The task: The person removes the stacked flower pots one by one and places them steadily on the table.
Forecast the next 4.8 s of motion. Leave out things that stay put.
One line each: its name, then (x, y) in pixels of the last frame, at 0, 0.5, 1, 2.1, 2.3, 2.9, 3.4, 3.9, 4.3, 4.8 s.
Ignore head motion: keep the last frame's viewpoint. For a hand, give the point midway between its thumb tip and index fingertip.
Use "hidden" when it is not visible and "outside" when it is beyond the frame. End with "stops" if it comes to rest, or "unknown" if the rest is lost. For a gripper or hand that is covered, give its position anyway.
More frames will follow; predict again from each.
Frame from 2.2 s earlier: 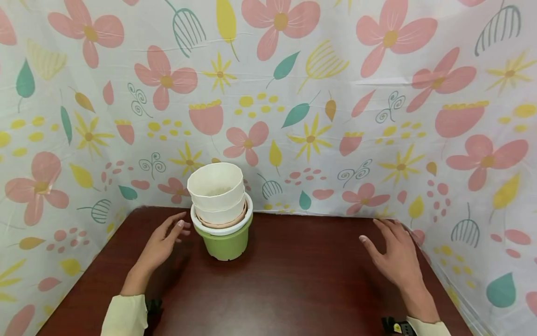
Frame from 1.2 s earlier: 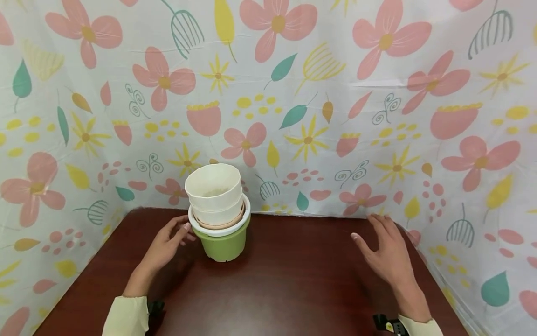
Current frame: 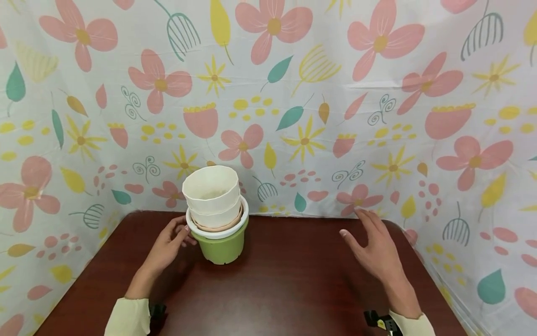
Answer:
right hand: (357, 221) (356, 220) (352, 218) (344, 214) (341, 214) (334, 211) (329, 209) (322, 209) (318, 208) unknown

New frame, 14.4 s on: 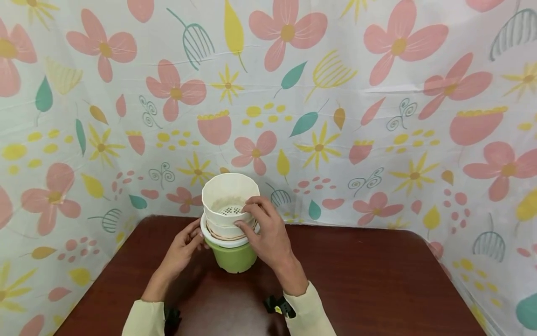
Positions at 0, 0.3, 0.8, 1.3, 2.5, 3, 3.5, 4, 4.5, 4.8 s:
white plastic flower pot: (231, 199) (230, 199) (230, 197) (230, 196) (238, 187) (243, 184) (247, 182) (256, 181) (262, 180) (265, 181)
right hand: (247, 219) (247, 219) (246, 218) (247, 217) (255, 212) (261, 211) (265, 211) (273, 210) (279, 210) (282, 212)

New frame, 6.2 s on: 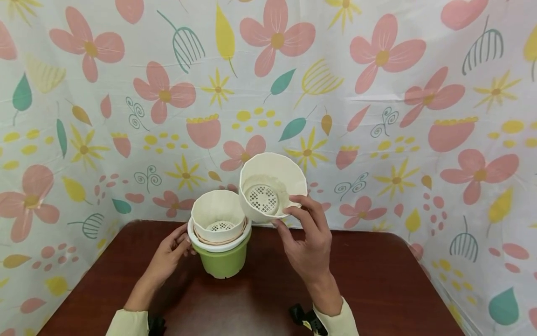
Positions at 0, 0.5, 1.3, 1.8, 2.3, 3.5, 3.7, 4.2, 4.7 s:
white plastic flower pot: (272, 188) (281, 184) (286, 192) (288, 195) (288, 199) (286, 205) (285, 207) (285, 210) (284, 213)
right hand: (288, 216) (296, 211) (300, 217) (302, 219) (303, 221) (301, 225) (301, 225) (301, 228) (300, 231)

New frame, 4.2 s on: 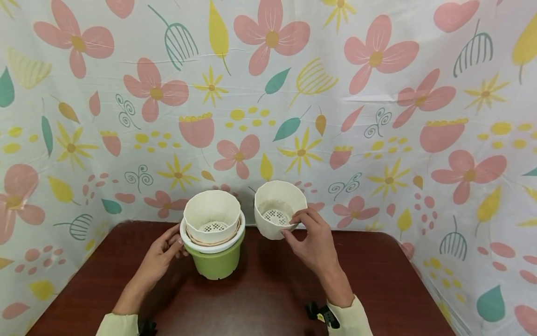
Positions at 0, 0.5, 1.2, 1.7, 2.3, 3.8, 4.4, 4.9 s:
white plastic flower pot: (279, 210) (278, 214) (277, 218) (277, 222) (276, 225) (276, 231) stops
right hand: (295, 228) (295, 231) (294, 233) (293, 237) stops

